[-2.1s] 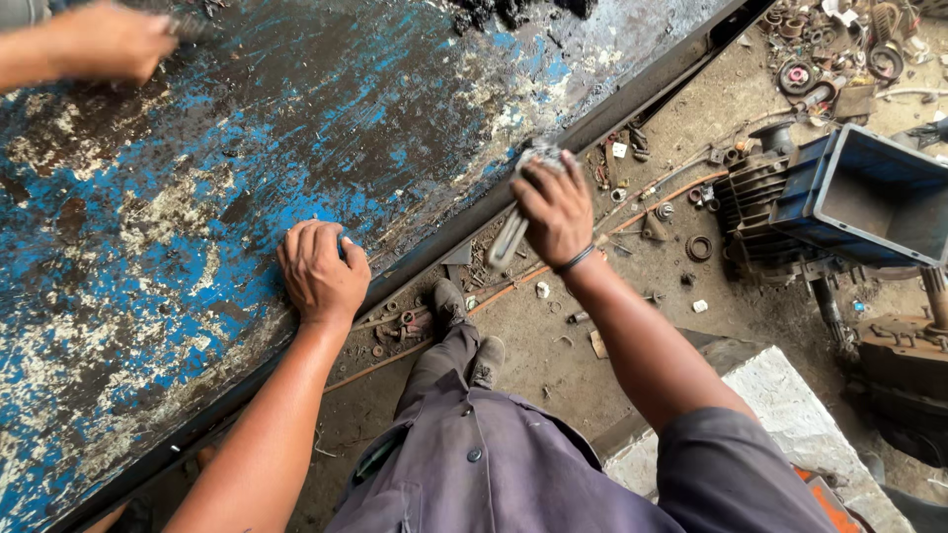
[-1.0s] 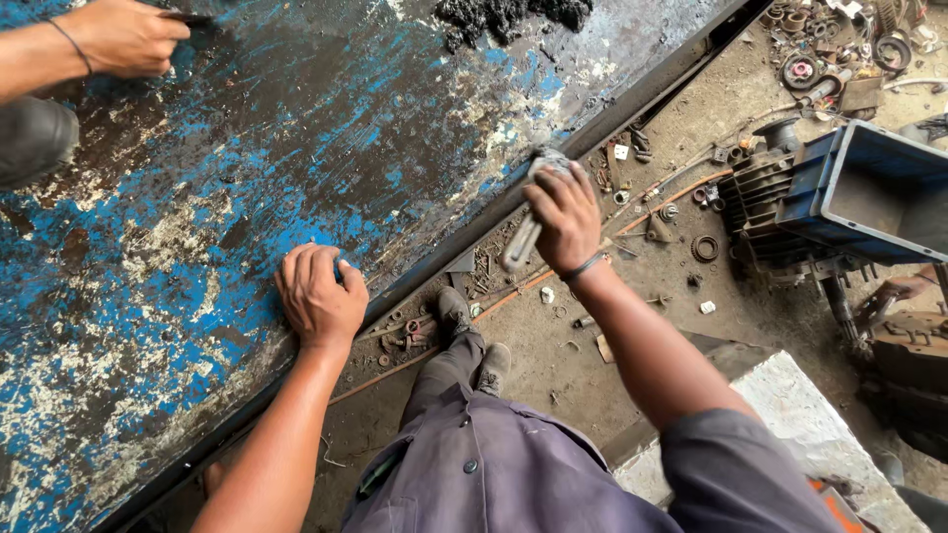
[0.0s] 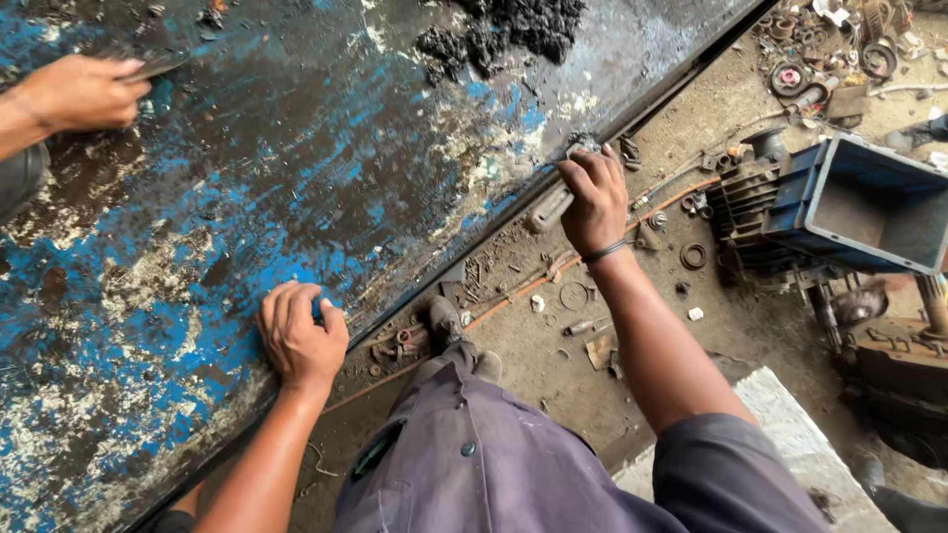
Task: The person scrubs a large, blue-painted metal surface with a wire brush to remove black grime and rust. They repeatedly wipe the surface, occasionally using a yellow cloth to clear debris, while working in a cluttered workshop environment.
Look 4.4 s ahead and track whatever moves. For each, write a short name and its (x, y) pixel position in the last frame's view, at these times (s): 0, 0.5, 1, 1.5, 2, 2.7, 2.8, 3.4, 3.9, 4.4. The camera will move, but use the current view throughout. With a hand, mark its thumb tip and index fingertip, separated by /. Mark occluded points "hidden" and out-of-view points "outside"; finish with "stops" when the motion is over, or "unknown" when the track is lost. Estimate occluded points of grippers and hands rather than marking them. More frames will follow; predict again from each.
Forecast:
metal hand scraper: (569, 184) (659, 161) (638, 234) (626, 239) (618, 183) (557, 202) (499, 221) (429, 183) (555, 55) (354, 123)
pile of black grime: (504, 30) (504, 30) (504, 30) (504, 30) (504, 30) (504, 30) (504, 30) (504, 30) (454, 37) (460, 17)
left hand: (323, 301)/(316, 291) (327, 300)/(319, 285) (353, 297)/(347, 281) (408, 258)/(404, 245) (422, 238)/(413, 225) (400, 243)/(390, 226) (387, 247)/(371, 219) (371, 261)/(342, 220) (369, 258)/(343, 224) (360, 253)/(339, 218)
right hand: (574, 175)/(561, 164) (634, 149)/(636, 141) (624, 226)/(633, 232) (611, 224)/(611, 224) (603, 186)/(612, 161) (552, 224)/(560, 187) (495, 246)/(488, 205) (432, 210)/(412, 187) (561, 30)/(563, 55) (338, 144)/(341, 132)

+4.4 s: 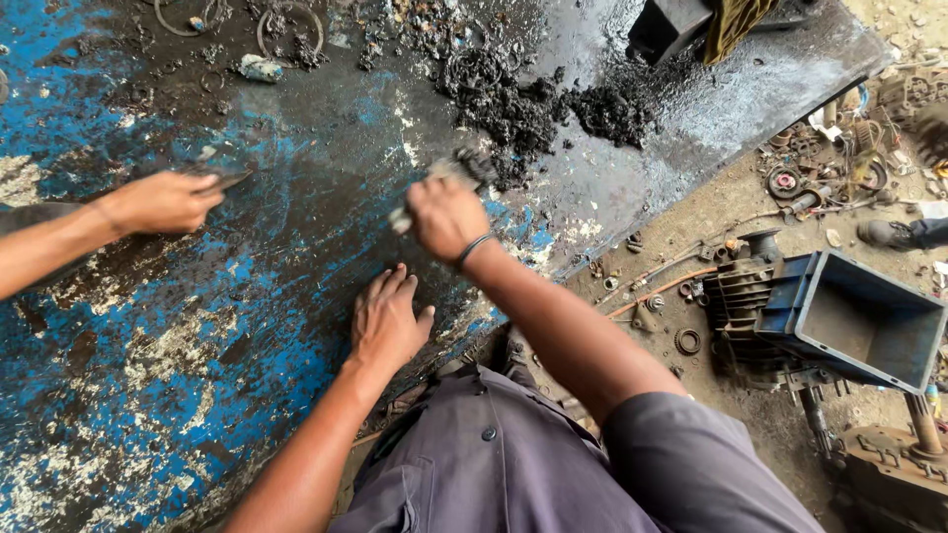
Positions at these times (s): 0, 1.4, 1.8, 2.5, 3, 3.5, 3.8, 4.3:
metal hand scraper: (436, 192) (649, 127) (635, 150) (611, 141) (366, 142) (494, 75) (565, 80) (631, 87)
pile of black grime: (548, 116) (596, 96) (605, 95) (605, 95) (605, 95) (605, 95) (634, 94) (621, 121)
left hand: (428, 310)/(410, 276) (434, 309)/(416, 278) (434, 309)/(416, 279) (433, 314)/(413, 280) (442, 308)/(421, 277) (446, 307)/(425, 279) (446, 309)/(426, 283) (444, 314)/(425, 288)
right hand: (420, 210)/(423, 200) (664, 108)/(663, 100) (627, 151)/(626, 155) (603, 132)/(599, 123) (357, 157)/(355, 149) (484, 72)/(489, 74) (560, 77)/(562, 76) (633, 75)/(639, 66)

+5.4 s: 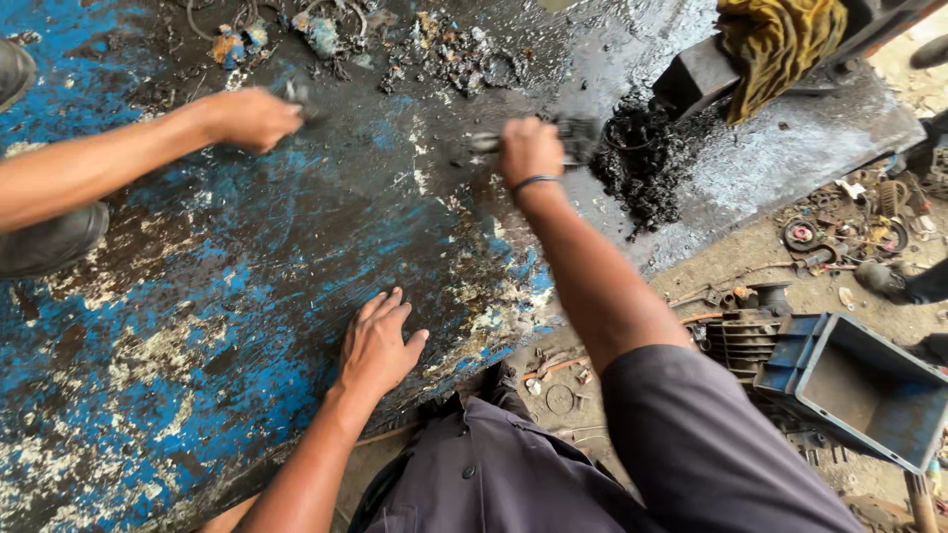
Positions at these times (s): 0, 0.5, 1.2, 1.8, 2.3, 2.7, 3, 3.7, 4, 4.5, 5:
metal hand scraper: (526, 142) (719, 136) (565, 108) (591, 106) (604, 136) (627, 154) (707, 138) (687, 160) (536, 203) (649, 146) (919, 73)
pile of black grime: (643, 163) (647, 173) (654, 172) (655, 163) (667, 170) (669, 163) (629, 190) (641, 187) (689, 172) (733, 176) (744, 174)
left hand: (421, 334)/(404, 305) (419, 335)/(401, 306) (421, 332)/(404, 306) (422, 332)/(405, 306) (416, 334)/(400, 306) (434, 328)/(415, 285) (503, 317)/(493, 271) (555, 310)/(537, 265) (562, 313)/(540, 283) (566, 314)/(547, 277) (569, 312)/(551, 276)
right hand: (511, 147)/(518, 139) (718, 127)/(719, 119) (555, 97)/(562, 101) (586, 97)/(585, 103) (598, 130)/(600, 133) (613, 152)/(626, 147) (694, 142)/(706, 134) (687, 160)/(677, 152) (521, 219)/(518, 201) (655, 147)/(663, 140) (907, 63)/(907, 60)

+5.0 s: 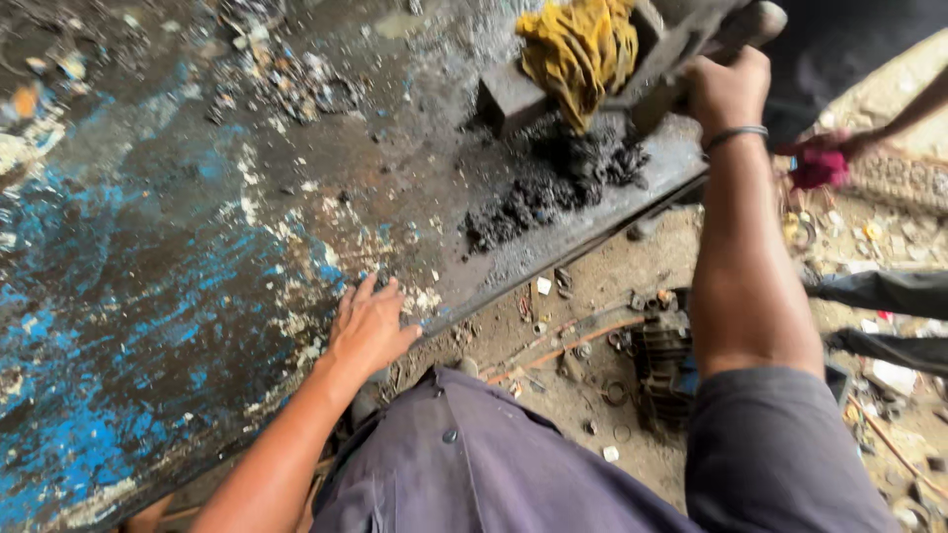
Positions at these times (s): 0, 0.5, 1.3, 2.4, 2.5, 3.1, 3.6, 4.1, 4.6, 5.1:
metal hand scraper: (702, 68) (389, 281) (614, 153) (511, 211) (454, 241) (509, 176) (637, 137) (750, 74) (512, 198) (789, 73)
pile of black grime: (560, 185) (560, 185) (614, 128) hidden hidden hidden hidden hidden hidden hidden
left hand: (413, 334)/(399, 299) (409, 351)/(400, 310) (400, 341)/(385, 297) (403, 343)/(389, 299) (402, 342)/(386, 301) (401, 340)/(388, 301) (401, 340)/(387, 302) stops
right hand: (689, 60)/(690, 57) (383, 297)/(378, 282) (606, 152)/(602, 142) (518, 219)/(502, 206) (451, 261)/(443, 241) (506, 176)/(501, 166) (632, 139)/(625, 127) (741, 74)/(749, 61) (515, 210)/(512, 199) (773, 72)/(772, 67)

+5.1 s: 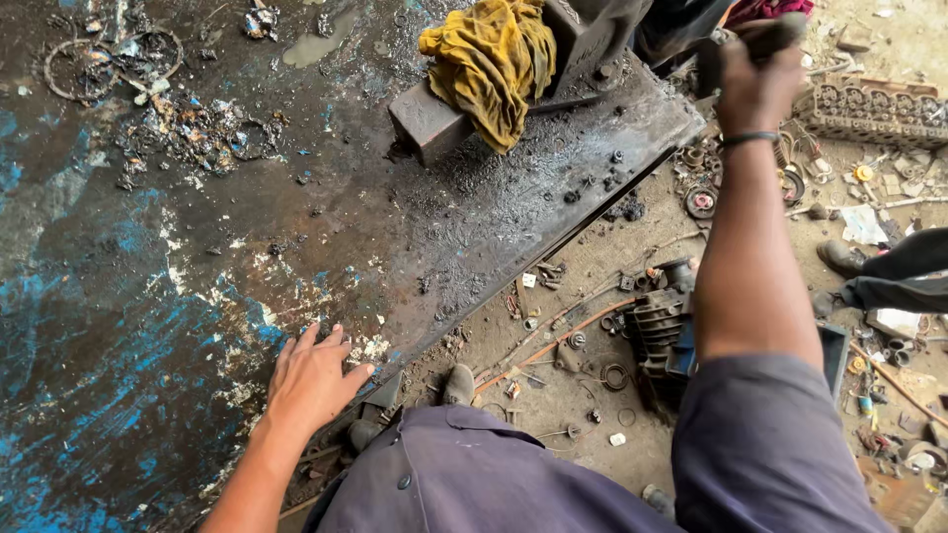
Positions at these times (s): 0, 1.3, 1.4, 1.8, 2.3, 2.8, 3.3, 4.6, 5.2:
metal hand scraper: (747, 47) (718, 106) (710, 97) (403, 328) (522, 192) (468, 278) (459, 288) (422, 323) (429, 301)
left hand: (369, 370)/(348, 350) (373, 373)/(350, 353) (375, 374)/(353, 349) (374, 375)/(352, 346) (337, 384)/(321, 355) (302, 426)/(294, 402) (287, 445)/(282, 417) (435, 337)/(435, 299) (439, 309)/(443, 282)
right hand: (730, 49)/(728, 43) (699, 98)/(693, 89) (700, 103)/(696, 92) (408, 343)/(391, 321) (511, 189)/(511, 186) (475, 247)/(459, 243) (472, 271)/(461, 251) (429, 306)/(429, 294) (438, 301)/(439, 295)

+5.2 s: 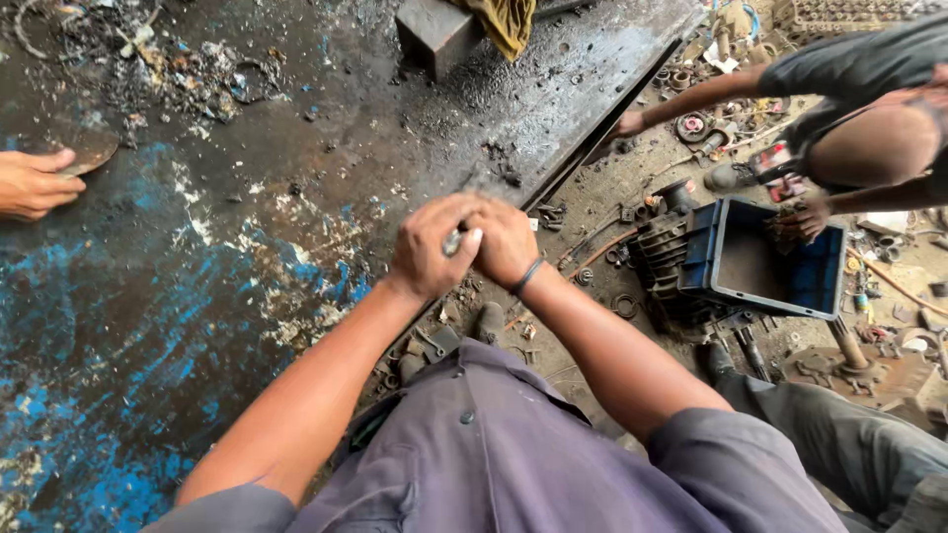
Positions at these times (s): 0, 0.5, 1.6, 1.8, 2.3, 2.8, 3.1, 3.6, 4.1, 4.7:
metal hand scraper: (459, 234) (472, 235) (494, 219) (502, 208) (422, 290) (338, 369) (391, 276) (316, 352) (364, 365) (404, 311)
left hand: (474, 235)/(474, 210) (485, 225)/(481, 202) (511, 251)/(482, 201) (469, 280)/(443, 244) (365, 392)/(344, 377) (257, 389)/(237, 377) (248, 401)/(234, 385) (248, 406)/(233, 394) (243, 397)/(237, 388) (243, 401)/(237, 391)
right hand: (465, 237)/(466, 231) (475, 234)/(473, 221) (492, 210)/(486, 195) (503, 197)/(496, 189) (429, 300)/(413, 298) (356, 367)/(335, 368) (409, 265)/(379, 253) (329, 357)/(319, 356) (382, 347)/(361, 349) (413, 305)/(397, 300)

